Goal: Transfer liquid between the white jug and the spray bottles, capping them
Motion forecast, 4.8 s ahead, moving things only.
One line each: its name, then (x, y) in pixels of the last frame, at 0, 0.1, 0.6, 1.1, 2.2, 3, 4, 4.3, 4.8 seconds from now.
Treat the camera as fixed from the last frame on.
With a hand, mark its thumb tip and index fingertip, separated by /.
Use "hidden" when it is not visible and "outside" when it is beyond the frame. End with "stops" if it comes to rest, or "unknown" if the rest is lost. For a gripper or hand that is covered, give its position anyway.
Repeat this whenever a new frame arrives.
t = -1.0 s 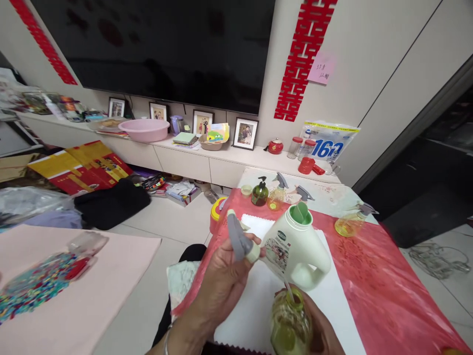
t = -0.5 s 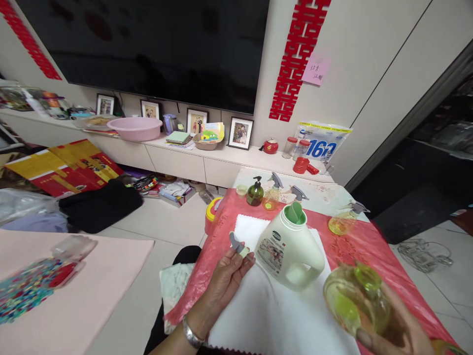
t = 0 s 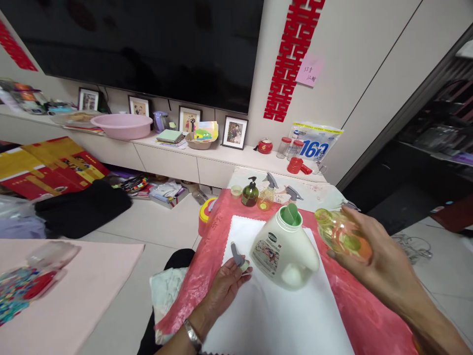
smooth yellow spray bottle: (344, 236) (342, 230) (330, 221) (325, 216) (323, 213) (324, 210) (328, 210) stops
right hand: (334, 242)/(343, 208) (334, 238)/(340, 204) (332, 230)/(331, 197) (333, 225)/(326, 195) (339, 221)/(322, 193) (344, 219)/(323, 190) (349, 217)/(329, 190) (350, 216)/(328, 188) (347, 213)/(328, 189)

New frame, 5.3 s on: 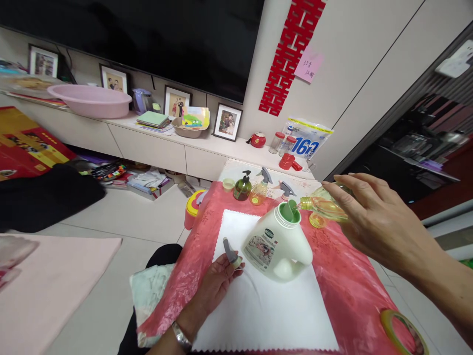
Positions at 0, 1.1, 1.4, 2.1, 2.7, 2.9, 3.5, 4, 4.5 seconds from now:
smooth yellow spray bottle: (327, 204) (323, 202) (320, 200) (315, 199) (316, 199) (320, 212) (301, 321) (284, 315) (274, 311)
grey trigger spray head: (231, 253) (231, 254) (231, 254) (231, 254) (230, 255) (231, 254) (218, 243) (226, 249) (245, 264)
left hand: (236, 263)/(237, 254) (235, 264)/(236, 254) (235, 264)/(236, 254) (236, 263)/(236, 255) (235, 264)/(236, 255) (235, 264)/(236, 254) (225, 253)/(223, 243) (236, 263)/(234, 248) (254, 284)/(252, 264)
right hand: (346, 208)/(327, 185) (348, 205)/(321, 186) (348, 204)/(319, 186) (333, 203)/(311, 190) (331, 205)/(311, 192) (336, 217)/(321, 195) (297, 333)/(298, 290) (281, 331)/(284, 284) (269, 326)/(275, 278)

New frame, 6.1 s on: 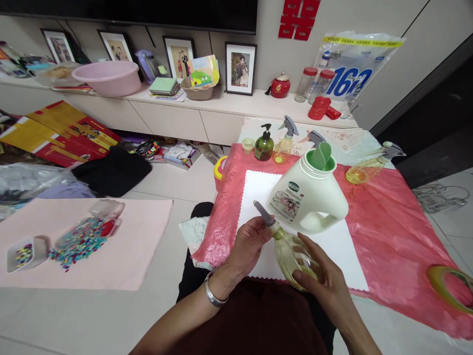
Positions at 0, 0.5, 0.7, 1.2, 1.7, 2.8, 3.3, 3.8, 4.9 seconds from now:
smooth yellow spray bottle: (296, 259) (294, 259) (291, 258) (288, 258) (285, 260) hidden hidden hidden (338, 169)
grey trigger spray head: (266, 216) (267, 217) (264, 217) (264, 212) (268, 211) hidden hidden hidden (347, 154)
right hand: (293, 266)/(297, 235) (293, 264)/(297, 235) (289, 264)/(294, 234) (291, 265)/(292, 233) (296, 265)/(286, 233) unknown

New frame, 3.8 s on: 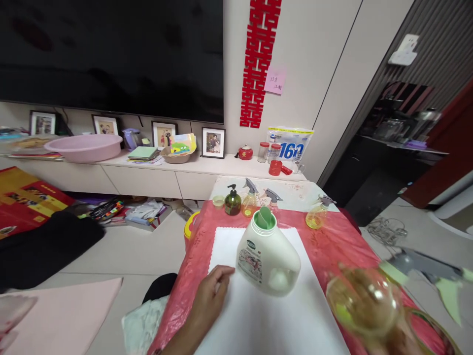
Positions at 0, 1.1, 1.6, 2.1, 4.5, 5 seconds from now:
ribbed yellow spray bottle: (316, 216) (316, 216) (316, 216) hidden hidden outside
grey trigger spray head: (326, 200) (326, 200) (326, 200) hidden outside hidden
left hand: (229, 276)/(234, 273) (221, 274)/(226, 261) (221, 274)/(226, 261) (222, 274)/(226, 261) outside/(270, 324) (224, 298)/(222, 272)

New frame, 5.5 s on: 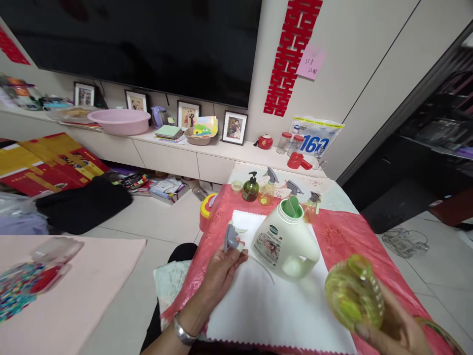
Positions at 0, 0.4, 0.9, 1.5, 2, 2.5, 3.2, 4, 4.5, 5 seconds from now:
ribbed yellow spray bottle: (354, 294) (356, 238) (334, 218) (331, 213) (333, 212) (335, 211) (338, 210) (341, 206) (341, 204) (339, 202)
left hand: (240, 247)/(238, 239) (243, 257)/(240, 251) stops
right hand: (358, 306)/(361, 263) (345, 250)/(355, 216) (332, 231)/(337, 199) (337, 223)/(332, 195) (342, 221)/(334, 191) (343, 221)/(337, 190) (348, 219)/(339, 189) (354, 215)/(340, 186) (354, 211)/(341, 183) (354, 206)/(341, 181)

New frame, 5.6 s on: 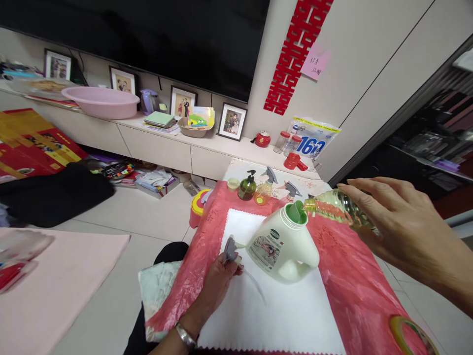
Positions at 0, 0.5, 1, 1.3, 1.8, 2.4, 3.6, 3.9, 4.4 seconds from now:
ribbed yellow spray bottle: (340, 208) (330, 206) (324, 204) (327, 207) (314, 253) (299, 305) (281, 304) (279, 306) (272, 315)
grey trigger spray head: (231, 249) (231, 249) (231, 250) (231, 250) (213, 241) (213, 235) (246, 261) stops
left hand: (239, 261)/(238, 256) (239, 261)/(237, 255) (238, 261)/(237, 256) (238, 260)/(237, 255) (219, 250)/(218, 247) (225, 250)/(218, 240) (259, 283)/(253, 264) (261, 287)/(257, 269) (259, 287)/(254, 270)
right hand: (361, 214)/(341, 190) (354, 208)/(333, 189) (354, 207)/(329, 189) (353, 214)/(334, 193) unknown

